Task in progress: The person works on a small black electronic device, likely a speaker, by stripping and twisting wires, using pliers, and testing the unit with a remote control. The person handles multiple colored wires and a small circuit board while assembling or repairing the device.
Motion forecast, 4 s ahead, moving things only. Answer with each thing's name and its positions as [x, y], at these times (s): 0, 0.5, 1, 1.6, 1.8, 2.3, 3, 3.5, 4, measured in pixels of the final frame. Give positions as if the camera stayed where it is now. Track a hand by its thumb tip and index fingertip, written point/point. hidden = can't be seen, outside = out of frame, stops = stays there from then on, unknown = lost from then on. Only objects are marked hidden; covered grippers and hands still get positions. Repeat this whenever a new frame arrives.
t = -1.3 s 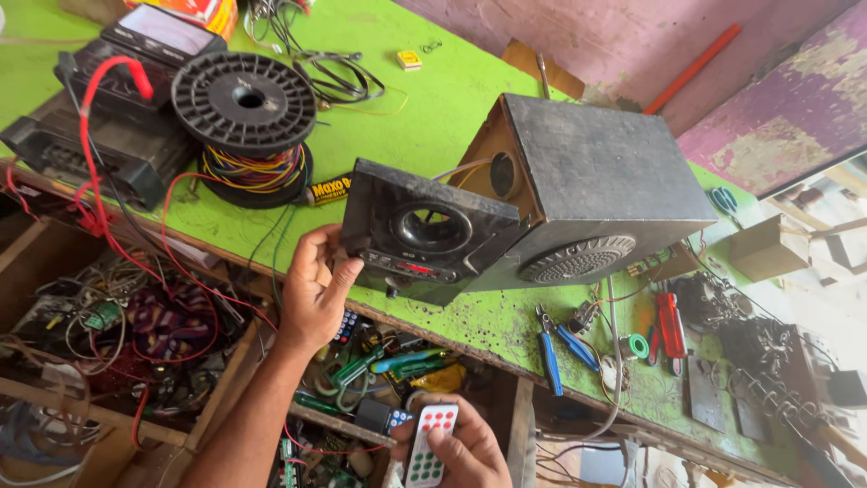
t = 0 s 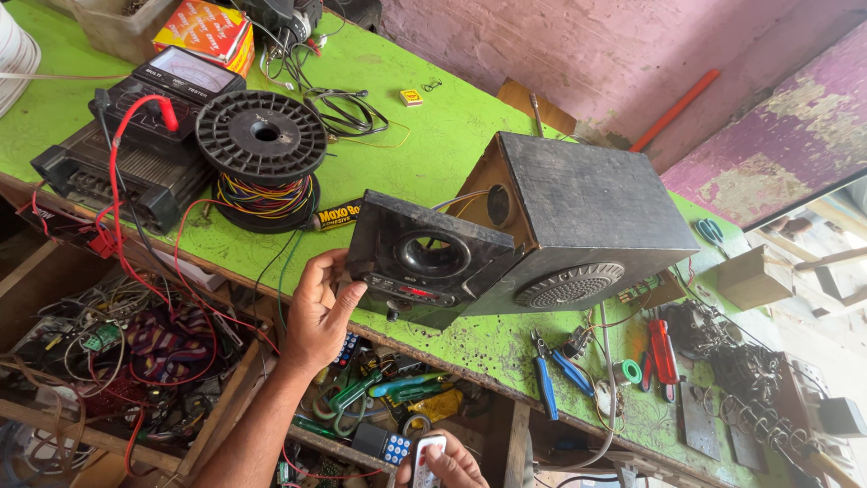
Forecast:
black speaker front panel: [428, 260] [430, 260] [432, 261] [431, 260] [432, 259] [432, 259] [427, 263] [381, 314] [383, 324]
small white remote control: [428, 462] [424, 463] [421, 466] [424, 465] [519, 446] [638, 415] [655, 412] hidden hidden
left hand: [362, 286]/[354, 253] [363, 286]/[354, 253] [365, 286]/[356, 253] [365, 285]/[356, 253] [365, 285]/[355, 252] [366, 284]/[356, 251] [358, 281]/[353, 252] [278, 295]/[279, 283] [182, 227]/[159, 212]
right hand: [435, 444]/[420, 446] [429, 446]/[414, 446] [426, 452]/[411, 456] [432, 451]/[413, 449] [545, 412]/[528, 400] [665, 408]/[676, 401] [446, 347]/[479, 308] [455, 343]/[455, 322] [449, 357]/[452, 337]

